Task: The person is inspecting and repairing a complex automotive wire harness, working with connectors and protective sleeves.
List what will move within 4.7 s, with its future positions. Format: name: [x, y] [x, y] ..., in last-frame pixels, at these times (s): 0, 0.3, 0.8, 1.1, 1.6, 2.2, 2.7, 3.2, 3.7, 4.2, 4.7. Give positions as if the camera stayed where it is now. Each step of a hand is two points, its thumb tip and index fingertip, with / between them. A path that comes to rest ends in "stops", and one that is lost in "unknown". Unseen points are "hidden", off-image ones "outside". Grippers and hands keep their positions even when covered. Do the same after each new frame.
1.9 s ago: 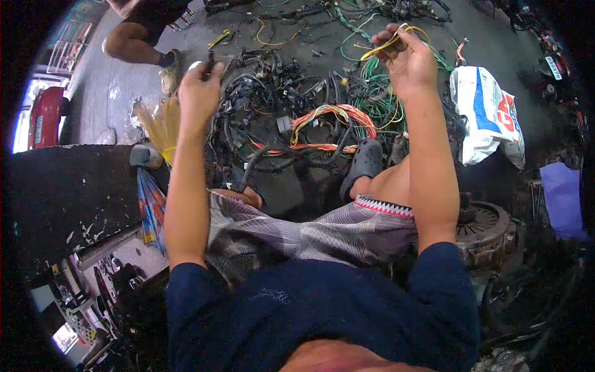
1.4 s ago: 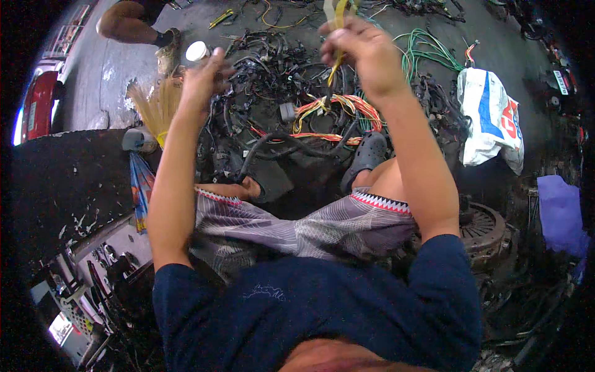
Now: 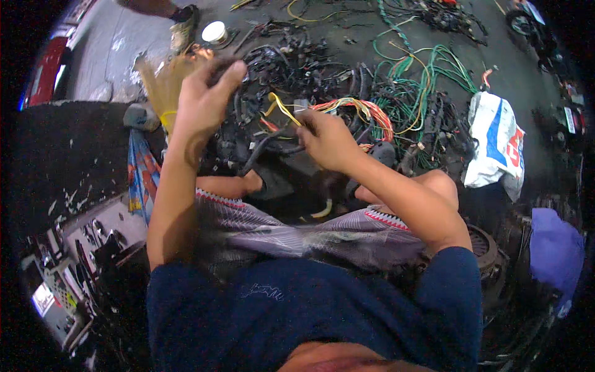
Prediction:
yellow and white wire bundle: [294, 119] [289, 116] [259, 85] [279, 76] [299, 55] [331, 81] [337, 126] [335, 94] [350, 158] [305, 81] [315, 127]
thin black taped wire sleeve: hidden hidden [297, 108] [314, 94] [338, 71] [338, 82] [315, 115] [315, 97] [330, 158] [286, 73] [290, 77]
left hand: [241, 65]/[240, 62] [272, 82]/[278, 90] [171, 53]/[181, 48] [185, 56]/[193, 50] [199, 52]/[211, 53] [299, 82]/[301, 58] [301, 115]/[303, 106] [303, 97]/[302, 88] [320, 159]/[322, 150] [285, 72]/[284, 68] [334, 136]/[329, 129]
right hand: [301, 132]/[299, 125] [299, 127]/[295, 117] [308, 124]/[305, 111] [324, 109]/[323, 100] [355, 88]/[356, 78] [381, 102]/[358, 84] [352, 116]/[350, 124] [319, 112]/[307, 126] [333, 105]/[338, 115] [313, 110]/[314, 125] [347, 82]/[356, 85]

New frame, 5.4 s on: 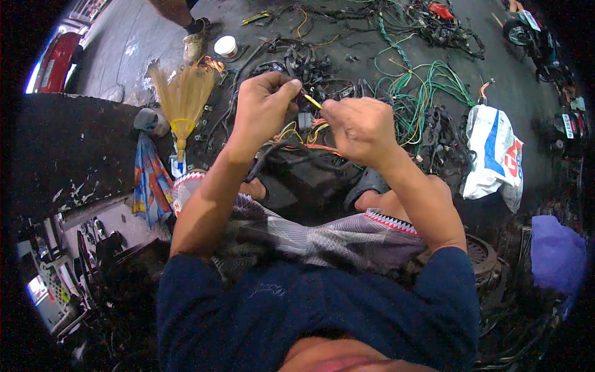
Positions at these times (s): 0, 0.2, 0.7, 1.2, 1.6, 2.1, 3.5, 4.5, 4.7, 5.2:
yellow and white wire bundle: [312, 100] [297, 105] [320, 144] outside outside outside hidden hidden hidden hidden
multicolored wire harness with black corrugated sleeve: [314, 139] [314, 139] [314, 139] [314, 139] [314, 139] [314, 139] [378, 151] [353, 116] [355, 119] [362, 123]
thin black taped wire sleeve: [301, 91] [274, 83] [236, 64] [205, 51] [214, 58] [227, 58] hidden hidden hidden hidden
left hand: [295, 83]/[296, 92] [265, 67]/[265, 75] [173, 68]/[169, 79] [214, 47]/[209, 41] [227, 52]/[222, 46] [237, 58]/[233, 51] [283, 108]/[279, 98] [236, 84]/[214, 73] [324, 142]/[313, 123] [342, 144]/[348, 140]
right hand: [330, 116]/[327, 109] [314, 131]/[313, 126] [345, 154]/[345, 147] outside [392, 29]/[397, 18] [389, 121]/[392, 105] [443, 80]/[440, 77] [331, 103]/[337, 101] [330, 82]/[332, 91] [314, 97]/[312, 97]

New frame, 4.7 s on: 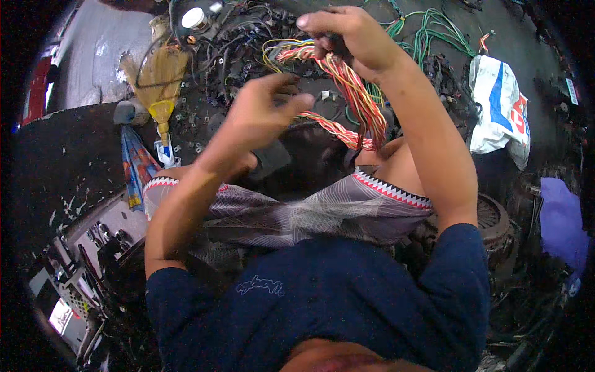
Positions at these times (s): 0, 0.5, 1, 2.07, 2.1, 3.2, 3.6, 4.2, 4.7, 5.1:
multicolored wire harness with black corrugated sleeve: [335, 60] [357, 65] [349, 50] [297, 22] [295, 22] [293, 36] [332, 84] outside [293, 24] [301, 21]
long strip of black electrical tape: hidden hidden hidden hidden hidden [289, 50] hidden hidden hidden [303, 44]
left hand: [304, 97]/[290, 77] [328, 98]/[334, 91] [328, 100]/[322, 91] [270, 56]/[251, 39] [272, 56]/[251, 39] [274, 71]/[264, 44] [299, 123]/[301, 74] [268, 32]/[268, 12] [283, 40]/[273, 37] [290, 39]/[296, 50]
right hand: [298, 22]/[303, 33] [283, 45]/[282, 46] [306, 41]/[310, 49] [307, 65]/[303, 32] [305, 64]/[304, 32] [301, 46]/[300, 40] [292, 77]/[288, 74] [299, 74]/[311, 57] [290, 91]/[294, 66] [301, 55]/[296, 58]

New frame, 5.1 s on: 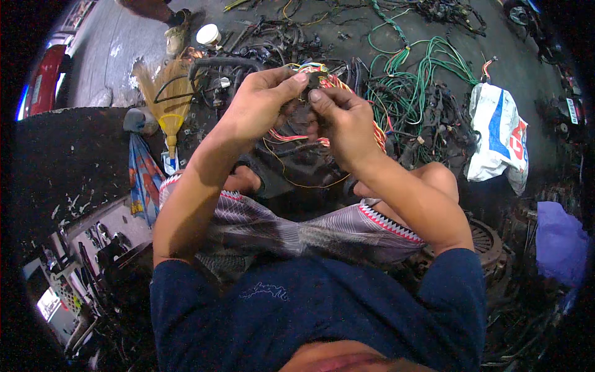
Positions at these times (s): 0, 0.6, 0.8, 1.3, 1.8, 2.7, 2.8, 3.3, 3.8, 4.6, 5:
multicolored wire harness with black corrugated sleeve: [316, 74] [334, 127] [336, 127] [313, 71] [320, 102] [304, 71] [311, 70] [326, 96] [352, 131] [320, 85] [311, 83]
long strip of black electrical tape: [314, 84] [323, 109] [318, 105] [306, 94] [333, 82] [333, 87] [333, 87] [333, 90] [324, 101] [313, 113] [305, 111]
left hand: [303, 80]/[307, 87] [314, 137]/[312, 112] [316, 135]/[316, 111] [302, 73]/[302, 94] [305, 114]/[293, 92] [292, 75]/[297, 92] [296, 73]/[304, 89] [299, 115]/[286, 94] [309, 142]/[323, 114] [288, 113]/[287, 89] [280, 94]/[275, 72]
right hand: [311, 95]/[306, 95] [327, 86]/[335, 85] [313, 91]/[318, 91] [295, 116]/[298, 113] [343, 78]/[345, 77] [315, 98]/[318, 89] [299, 116]/[298, 103] [340, 87]/[343, 97] [304, 98]/[317, 101] [306, 126]/[312, 113] [312, 135]/[316, 137]

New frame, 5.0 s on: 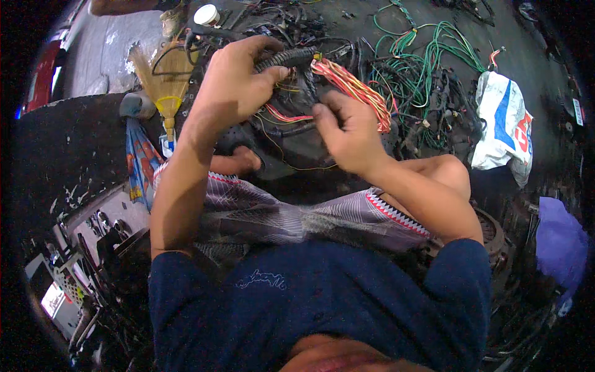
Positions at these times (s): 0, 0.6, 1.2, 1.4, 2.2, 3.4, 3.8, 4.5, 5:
multicolored wire harness with black corrugated sleeve: [316, 60] [362, 119] [316, 64] [321, 57] [321, 63] [328, 86] [347, 61] [309, 49] [355, 123]
long strip of black electrical tape: [309, 88] [355, 72] [345, 47] [342, 53] [327, 87] [351, 52] [342, 59] [320, 76] [365, 75]
left hand: [282, 70]/[277, 48] [320, 130]/[326, 112] [279, 82]/[269, 56] [283, 73]/[271, 52] [280, 72]/[279, 53] [286, 110]/[279, 79] [305, 78]/[295, 54] [279, 49]/[264, 35] [317, 135]/[326, 118]
right hand: [316, 114]/[321, 116] [374, 17]/[378, 24] [361, 33]/[362, 32] [301, 110]/[313, 65] [332, 107]/[343, 112] [361, 42]/[364, 42] [293, 86]/[304, 56] [330, 111]/[338, 113] [385, 31]/[389, 23]

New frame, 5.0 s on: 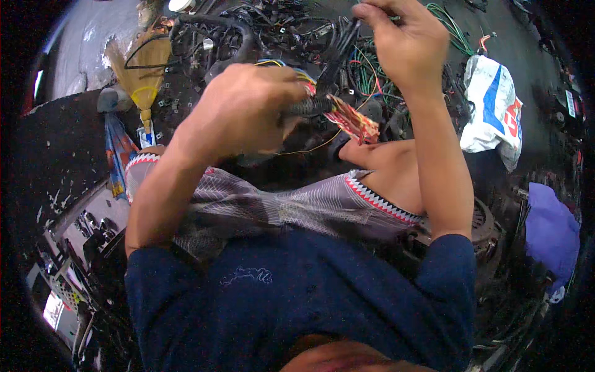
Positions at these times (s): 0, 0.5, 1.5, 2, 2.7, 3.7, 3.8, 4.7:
multicolored wire harness with black corrugated sleeve: [329, 104] [337, 114] [275, 29] [287, 46] [296, 42] [320, 115] [307, 89] [319, 52]
long strip of black electrical tape: [340, 51] [313, 53] [267, 60] [308, 37] [329, 8] hidden hidden hidden
left hand: [288, 119]/[296, 100] [287, 124]/[303, 103] [238, 34]/[224, 26] [251, 49]/[245, 32] [260, 68]/[251, 45] [265, 128]/[249, 102] [261, 106]/[239, 81] [251, 69]/[266, 49]
right hand: [362, 2]/outside [289, 20]/[309, 8] [264, 88]/[277, 98] [337, 38]/[344, 41] outside outside outside [371, 19]/[358, 21]

